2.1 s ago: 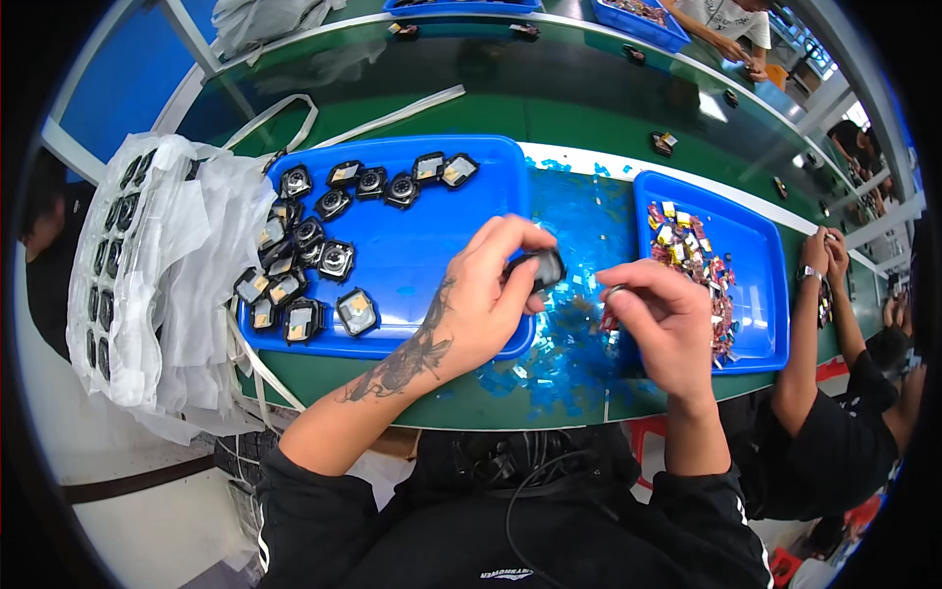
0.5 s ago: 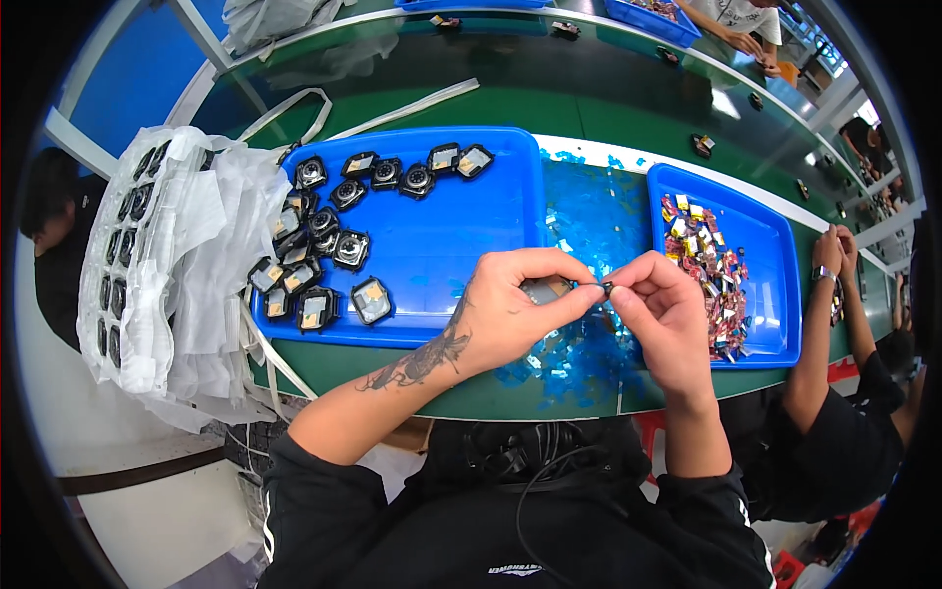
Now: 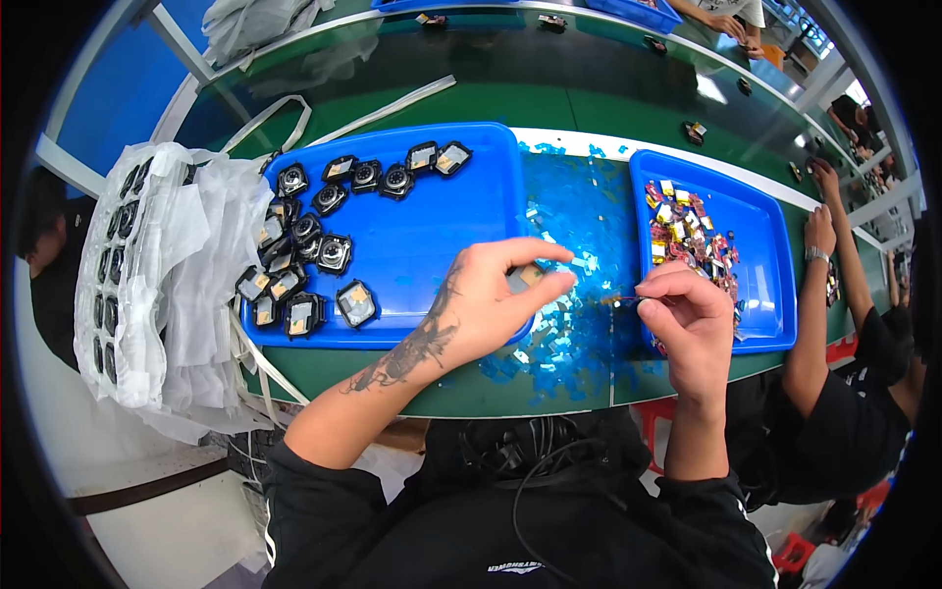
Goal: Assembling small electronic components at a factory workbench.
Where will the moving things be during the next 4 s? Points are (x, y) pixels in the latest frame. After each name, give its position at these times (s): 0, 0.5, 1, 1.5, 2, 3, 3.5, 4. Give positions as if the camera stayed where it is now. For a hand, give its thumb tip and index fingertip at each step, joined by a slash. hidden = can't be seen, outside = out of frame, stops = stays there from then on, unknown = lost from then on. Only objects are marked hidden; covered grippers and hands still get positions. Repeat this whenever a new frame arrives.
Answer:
black plastic housing: (525, 277) (578, 258) (582, 257) (590, 264) (570, 267) (566, 276) stops
red circuit board with wired battery: (624, 302) (585, 291) (582, 293) (585, 304) (590, 303) (586, 291) stops
left hand: (559, 276)/(555, 261) (561, 285)/(577, 235) (570, 294)/(590, 239) (569, 292)/(587, 233) (566, 295)/(593, 274) (570, 305)/(590, 258) (563, 302)/(588, 239) (567, 299)/(574, 235)
right hand: (638, 306)/(640, 282) (592, 285)/(598, 273) (587, 278)/(590, 270) (594, 274)/(620, 257) (605, 301)/(609, 287) (596, 297)/(612, 263) (589, 290)/(609, 258) (588, 287)/(608, 238)

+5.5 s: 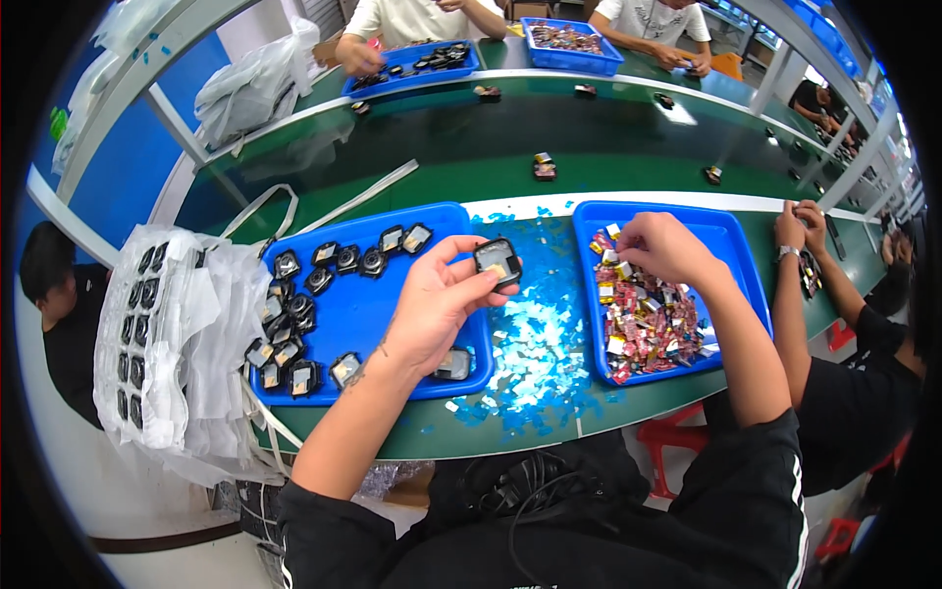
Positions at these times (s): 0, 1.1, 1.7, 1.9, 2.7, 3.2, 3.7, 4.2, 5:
black plastic housing: (497, 264) (495, 329) (484, 313) (494, 295) (526, 301) (528, 295) (536, 294) (543, 301) (531, 316)
red circuit board with wired battery: hidden (553, 324) (536, 306) (550, 302) (547, 335) (540, 330) (548, 336) (552, 339) (556, 339)
left hand: (497, 270)/(494, 244) (546, 338)/(546, 326) (531, 311)/(529, 303) (522, 307)/(525, 276) (531, 327)/(531, 271) (526, 318)/(539, 278) (528, 323)/(543, 283) (531, 319)/(544, 281) (538, 347)/(541, 329)
right hand: (631, 255)/(632, 248) (560, 312)/(560, 311) (553, 302)/(551, 291) (560, 287)/(554, 271) (549, 307)/(538, 297) (549, 317)/(543, 302) (547, 317)/(547, 306) (557, 317)/(574, 309) (573, 332)/(574, 326)

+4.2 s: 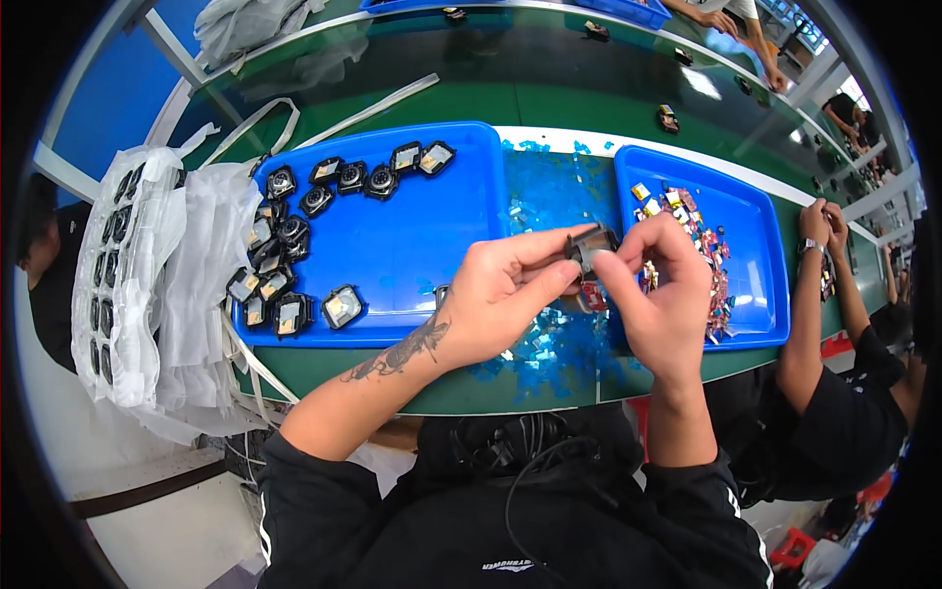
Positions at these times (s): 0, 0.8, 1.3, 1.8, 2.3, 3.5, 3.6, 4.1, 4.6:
black plastic housing: (592, 250) (578, 266) (568, 262) (582, 265) (579, 261) (621, 110) stops
black plastic housing: (434, 159) (434, 159) (434, 159) (434, 159) (434, 159) (514, 188) (516, 192) (527, 227) (509, 213)
red circuit board with wired battery: (592, 296) (599, 296) (597, 283) (597, 268) (592, 268) (621, 108) stops
left hand: (570, 270)/(587, 227) (573, 302)/(580, 282) (576, 303)/(584, 279) (575, 294)/(586, 243) (572, 287)/(584, 230) (503, 226)/(526, 195) (518, 221)/(531, 180) (521, 222)/(536, 220) (534, 222)/(541, 183)
right hand: (597, 271)/(619, 264) (616, 291)/(617, 284) (598, 294)/(614, 279) (592, 282)/(614, 264) (591, 282)/(621, 238) (523, 180)/(514, 194) (530, 187)/(516, 197) (701, 231)/(705, 226) (729, 217)/(728, 211)

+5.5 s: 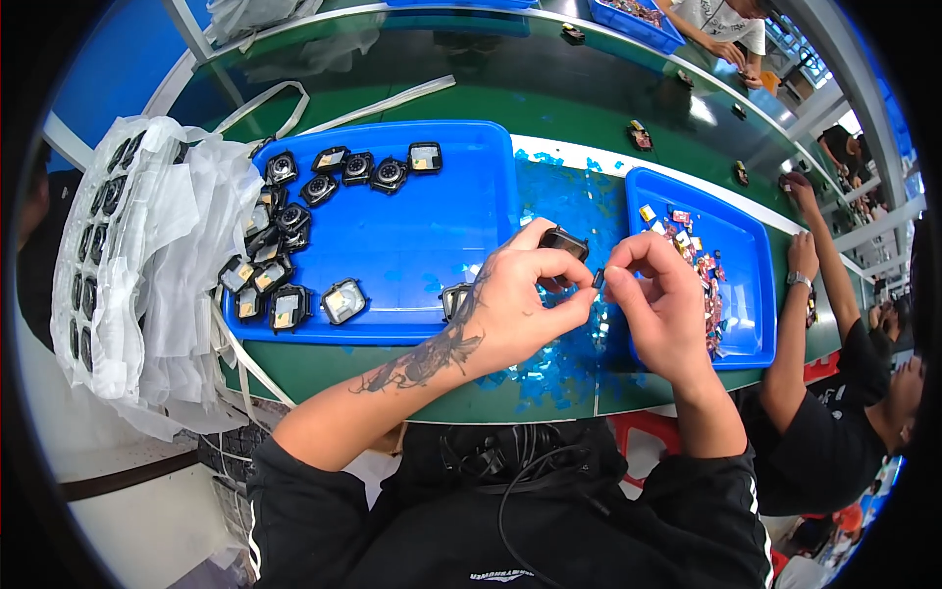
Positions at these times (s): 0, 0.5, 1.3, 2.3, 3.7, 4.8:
black plastic housing: (564, 247) (552, 243) (578, 240) (600, 252) (595, 265) (575, 258)
red circuit board with wired battery: (599, 281) (589, 274) (581, 277) (599, 297) (618, 295) (575, 275)
left hand: (583, 300)/(582, 287) (578, 290)/(575, 278) (568, 263)/(582, 207) (577, 277)/(597, 227) (587, 299)/(599, 283) (571, 279)/(572, 207)
right hand: (606, 275)/(612, 270) (604, 282)/(610, 277) (595, 281)/(599, 267) (595, 261)/(617, 256) (620, 293)/(622, 286) (586, 272)/(597, 225)

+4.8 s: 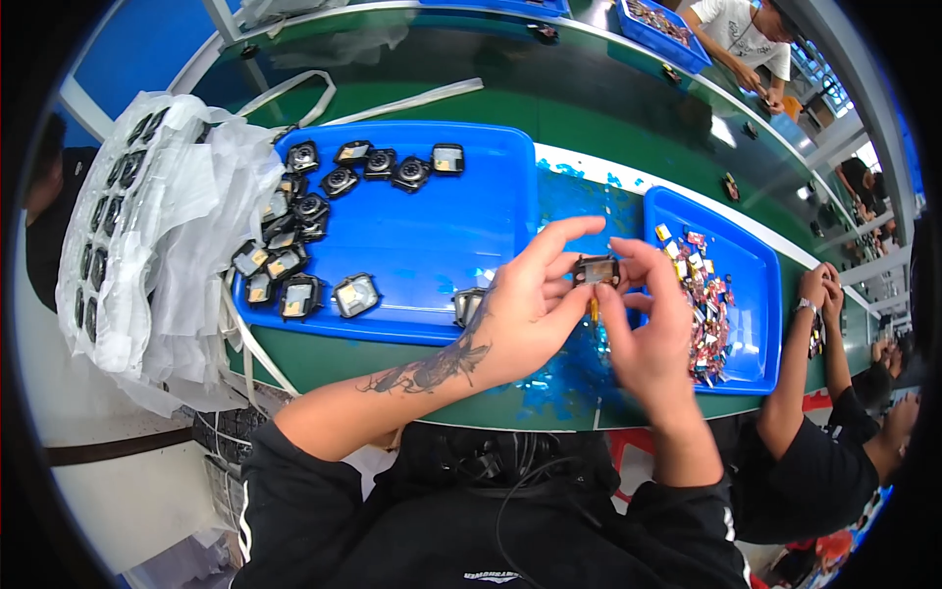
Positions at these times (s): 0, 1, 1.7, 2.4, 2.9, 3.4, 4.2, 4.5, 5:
black plastic housing: (596, 272) (688, 152) stops
black plastic housing: (447, 159) (537, 202) (531, 247) (525, 244) (562, 292) (561, 291) (591, 263) (601, 268) (606, 270)
red circuit board with wired battery: (595, 289) (688, 150) stops
red circuit board with wired battery: hidden hidden hidden (732, 294) (614, 298) (595, 325) stops
left hand: (589, 292)/(596, 222) (526, 232)/(553, 206) (532, 230)/(558, 208) (554, 238)/(553, 206) (604, 315)/(609, 293) (606, 304)/(596, 308) (583, 284)/(608, 242) (589, 295)/(616, 243) (591, 305)/(623, 248)
right hand: (603, 287)/(619, 241) (540, 185)/(531, 203) (710, 276)/(714, 277) (734, 278)/(739, 279) (625, 295)/(635, 289) (623, 302)/(613, 262) (597, 288)/(602, 277) (604, 293)/(612, 281) (604, 292)/(611, 284)

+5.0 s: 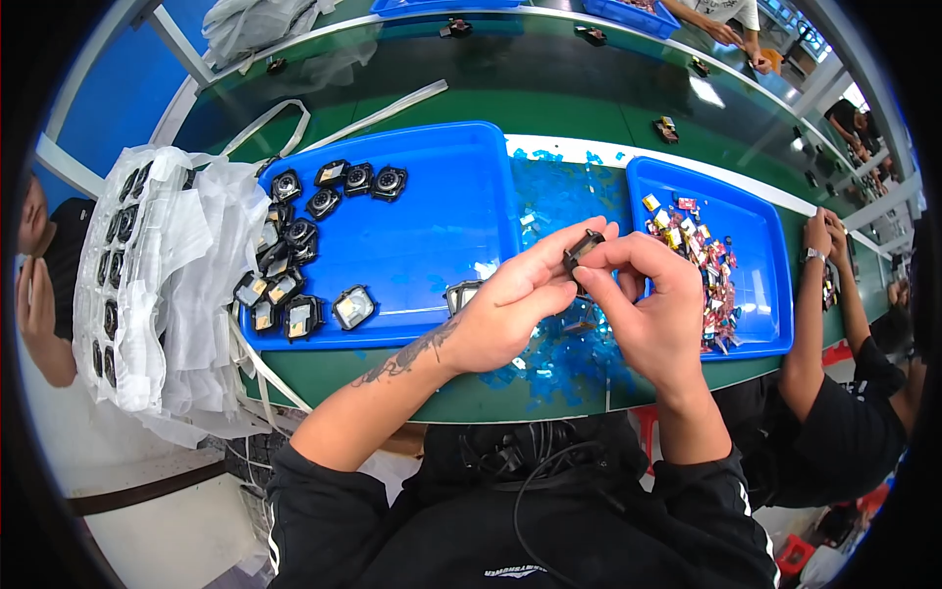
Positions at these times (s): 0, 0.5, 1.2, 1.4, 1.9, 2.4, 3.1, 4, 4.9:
black plastic housing: (584, 250) (598, 273) (605, 271) (596, 260) (593, 281) (599, 262) (594, 273) (596, 116) (596, 116)
black plastic housing: (389, 183) (389, 183) (389, 183) (389, 183) (389, 183) (389, 183) (389, 183) hidden (510, 234)
red circuit board with wired battery: (581, 305) (582, 313) (610, 289) (613, 294) (618, 296) (605, 287) (600, 278) (599, 116) (599, 116)
left hand: (575, 288)/(601, 225) (568, 253)/(601, 240) (571, 287)/(605, 253) (575, 299)/(602, 279) (577, 310)/(595, 294) (586, 303)/(606, 265) (589, 297)/(608, 258) (400, 209)/(395, 191) (546, 241)/(557, 214)
right hand: (588, 273)/(593, 263) (599, 289)/(637, 274) (619, 307)/(627, 298) (622, 313)/(631, 294) (632, 310)/(633, 300) (611, 298)/(636, 267) (602, 285)/(630, 254) (659, 131)/(663, 127) (668, 212)/(677, 209)

